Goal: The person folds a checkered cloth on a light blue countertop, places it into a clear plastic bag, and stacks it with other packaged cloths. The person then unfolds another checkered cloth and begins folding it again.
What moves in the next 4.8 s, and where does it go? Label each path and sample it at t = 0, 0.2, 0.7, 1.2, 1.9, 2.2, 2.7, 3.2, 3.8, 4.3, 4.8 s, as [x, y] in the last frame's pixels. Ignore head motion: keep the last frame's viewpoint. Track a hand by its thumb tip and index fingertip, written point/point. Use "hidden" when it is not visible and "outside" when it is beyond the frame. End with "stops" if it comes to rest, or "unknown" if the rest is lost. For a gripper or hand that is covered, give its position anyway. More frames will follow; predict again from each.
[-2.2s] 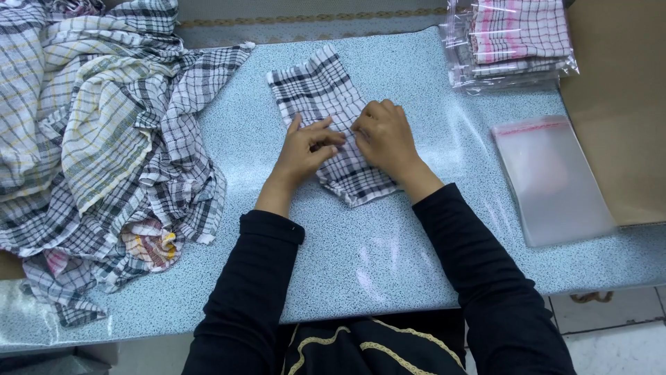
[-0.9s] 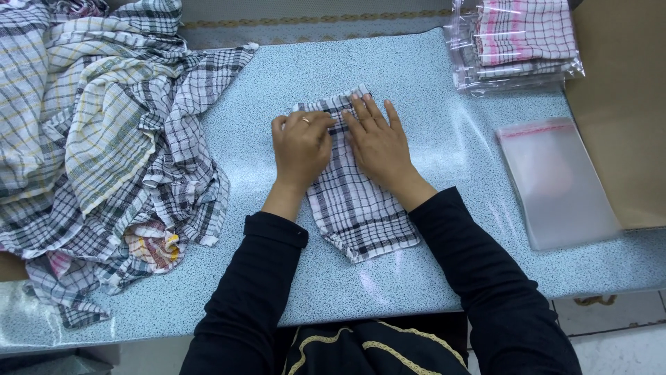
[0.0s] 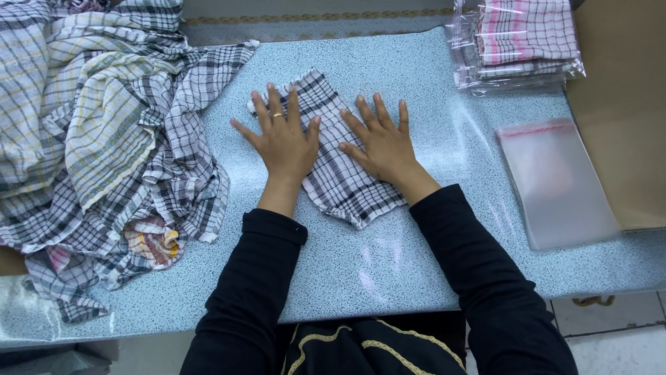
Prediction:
black and white checkered cloth: [333, 148] [333, 146] [333, 137] [338, 136] [339, 135] [295, 122] [315, 128] [314, 130] [312, 129] [297, 128] [296, 131]
left hand: [314, 117]/[293, 88] [343, 136]/[343, 115] [311, 118]/[298, 119] [335, 130]/[318, 106] [368, 160]/[360, 123] [337, 139]/[312, 106] [352, 148]/[355, 122] [348, 148]/[352, 124] [347, 154]/[367, 133] [330, 146]/[355, 135] [360, 148]/[356, 142]
right hand: [338, 145]/[343, 112] [350, 125]/[351, 99] [363, 153]/[341, 132] [345, 129]/[353, 106] [370, 109]/[390, 83] [386, 106]/[401, 103] [392, 120]/[408, 81] [397, 114]/[405, 119] [400, 119]/[398, 109] [385, 116]/[378, 119] [380, 130]/[374, 123]

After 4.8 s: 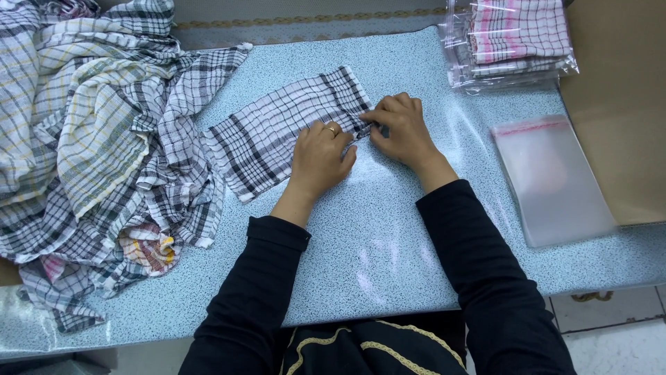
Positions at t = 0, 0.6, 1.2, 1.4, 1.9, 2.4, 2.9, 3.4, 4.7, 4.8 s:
black and white checkered cloth: [289, 131] [291, 131] [292, 131] [292, 131] [292, 130] [292, 131] [333, 117] [318, 114] [322, 120] [320, 120]
left hand: [354, 147]/[349, 141] [341, 138]/[345, 137] [337, 138]/[348, 140] [338, 141]/[347, 142] [352, 150]/[353, 146] [355, 158]/[359, 144] [383, 164]/[376, 126] [324, 118]/[331, 110] [313, 128]/[323, 118] [317, 133]/[322, 116]
right hand: [374, 128]/[367, 122] [378, 133]/[376, 130] [380, 127]/[376, 124] [382, 131]/[378, 132] [371, 136]/[373, 131] [375, 134]/[385, 135] [416, 100]/[435, 85] [342, 133]/[331, 123] [335, 155]/[326, 153] [355, 125]/[343, 117]

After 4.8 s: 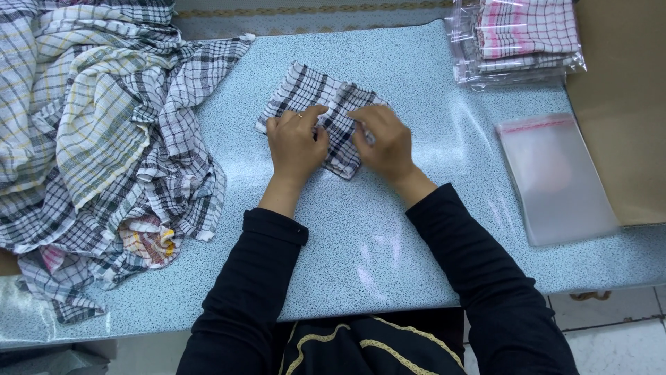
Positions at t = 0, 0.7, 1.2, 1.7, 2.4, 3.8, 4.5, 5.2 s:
black and white checkered cloth: [323, 117] [332, 114] [347, 117] [344, 118] [345, 117] [330, 113] [313, 122] [342, 137]
left hand: [320, 129]/[325, 113] [323, 139]/[325, 100] [321, 129]/[314, 91] [321, 121]/[320, 95] [319, 122]/[321, 98] [341, 134]/[322, 106] [358, 148]/[320, 107] [303, 127]/[292, 97]
right hand: [359, 123]/[347, 114] [374, 118]/[375, 103] [377, 117]/[379, 105] [376, 112]/[380, 112] [387, 103]/[386, 82] [343, 134]/[346, 114] [336, 148]/[340, 146] [384, 118]/[368, 127]

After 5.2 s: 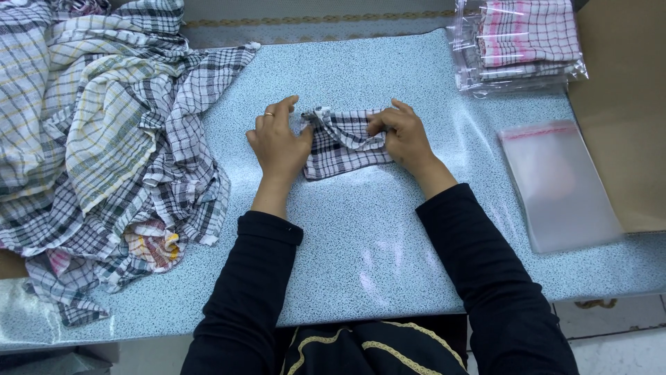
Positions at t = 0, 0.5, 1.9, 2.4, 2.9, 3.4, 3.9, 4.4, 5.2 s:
black and white checkered cloth: [346, 142] [348, 145] [359, 129] [349, 124] [349, 124] [352, 127] [355, 130] [357, 124] [352, 118]
left hand: [307, 132]/[297, 103] [311, 137]/[312, 131] [349, 144]/[346, 129] [314, 145]/[325, 113] [311, 139]/[318, 112] [310, 125]/[322, 115] [324, 147]/[339, 141] [333, 151]/[339, 147] [320, 142]/[336, 140]
right hand: [387, 123]/[371, 132] [344, 154]/[334, 126] [374, 111]/[393, 90] [385, 131]/[376, 120] [384, 113]/[379, 110] [392, 108]/[382, 108] [401, 114]/[385, 112] [329, 148]/[330, 119] [389, 109]/[395, 88]

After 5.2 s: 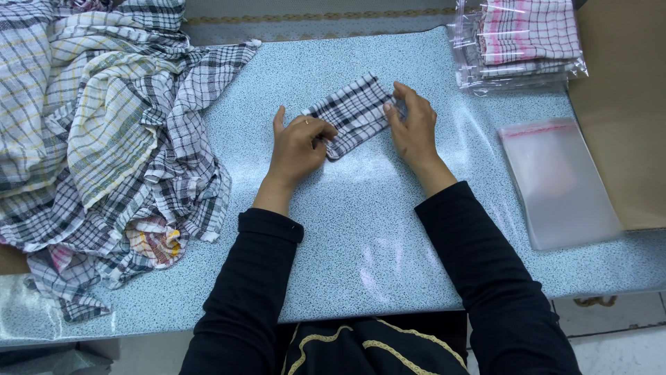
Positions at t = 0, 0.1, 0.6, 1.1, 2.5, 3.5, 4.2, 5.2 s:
black and white checkered cloth: [352, 116] [353, 118] [353, 119] [344, 130] [352, 130] [346, 191] [346, 191] [411, 138]
clear plastic bag: hidden hidden hidden hidden hidden [392, 116] [299, 107] [297, 116]
left hand: [320, 139]/[336, 137] [323, 140]/[338, 141] [334, 155]/[344, 137] [293, 101]/[295, 91] [342, 139]/[340, 119] [316, 127]/[324, 123] [310, 129]/[303, 113] [309, 122]/[307, 125]
right hand: [388, 107]/[394, 86] [387, 112]/[389, 95] [397, 107]/[400, 91] [368, 118]/[375, 113] [421, 117]/[446, 96] [344, 150]/[328, 133] [348, 147]/[344, 142] [385, 115]/[386, 114]

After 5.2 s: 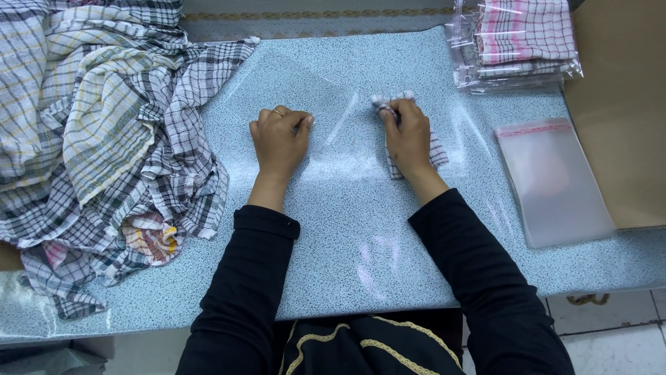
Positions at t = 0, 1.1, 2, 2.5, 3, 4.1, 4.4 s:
black and white checkered cloth: [410, 135] [371, 142] [347, 131] [342, 128] [321, 112] [317, 105] [301, 107]
clear plastic bag: [297, 112] [312, 102] [310, 108] [313, 111] [313, 112] [320, 112] [315, 109]
left hand: [309, 119]/[307, 122] [329, 126]/[327, 127] [315, 117]/[319, 102] [313, 117]/[313, 96] [312, 117]/[311, 101] [304, 126]/[318, 112] [295, 120]/[299, 113]
right hand: [384, 113]/[385, 112] [330, 161]/[331, 139] [322, 165]/[325, 136] [328, 159]/[335, 146] [319, 166]/[320, 136] [310, 164]/[315, 127] [353, 124]/[355, 116]

